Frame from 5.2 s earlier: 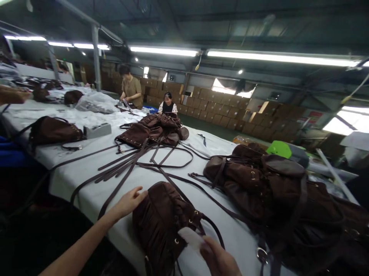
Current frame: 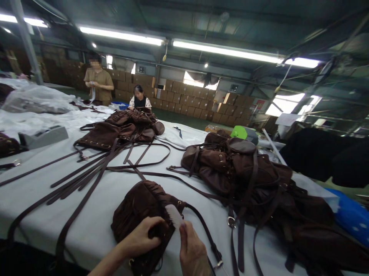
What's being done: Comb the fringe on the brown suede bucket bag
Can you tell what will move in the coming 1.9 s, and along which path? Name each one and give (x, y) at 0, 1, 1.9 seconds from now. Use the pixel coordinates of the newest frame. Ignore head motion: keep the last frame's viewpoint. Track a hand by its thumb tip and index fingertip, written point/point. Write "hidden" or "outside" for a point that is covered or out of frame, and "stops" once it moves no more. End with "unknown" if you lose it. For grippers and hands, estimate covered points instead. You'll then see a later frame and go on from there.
brown suede fringed bucket bag: (144, 221) (143, 220) (134, 194)
pale plastic comb: (175, 218) (134, 193) (130, 226)
left hand: (160, 238)/(167, 228) (136, 184)/(134, 195) (129, 172)/(128, 170)
right hand: (182, 229)/(177, 229) (142, 197)/(140, 197) (142, 215)/(141, 221)

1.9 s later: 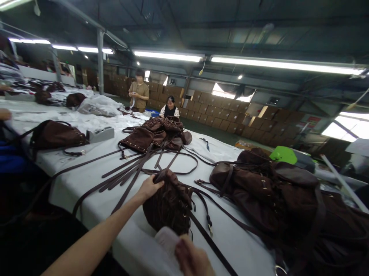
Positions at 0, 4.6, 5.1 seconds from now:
brown suede fringed bucket bag: (167, 205) (151, 189) (140, 200)
pale plastic comb: (170, 242) (156, 198) (132, 199)
left hand: (165, 182)/(163, 180) (140, 203)/(140, 208) (121, 216)/(116, 197)
right hand: (183, 234)/(180, 240) (159, 209)/(157, 198) (134, 193)/(130, 199)

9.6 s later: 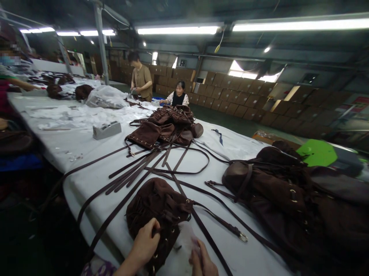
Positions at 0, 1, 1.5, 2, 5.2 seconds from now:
pale plastic comb: (188, 238) (163, 238) (176, 239) (186, 239) hidden
left hand: (156, 233)/(158, 233) (167, 238)/(168, 243) (157, 207)/(158, 216) (169, 226)/(169, 230) unknown
right hand: (193, 245)/(190, 234) (171, 244)/(164, 225) unknown

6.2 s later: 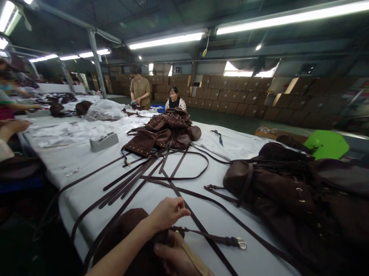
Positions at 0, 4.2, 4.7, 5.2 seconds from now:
brown suede fringed bucket bag: (135, 245) (152, 246) (139, 250) (132, 249)
left hand: (182, 194)/(178, 198) (154, 219)/(156, 223) (146, 207)/(148, 211) (160, 212)/(160, 206)

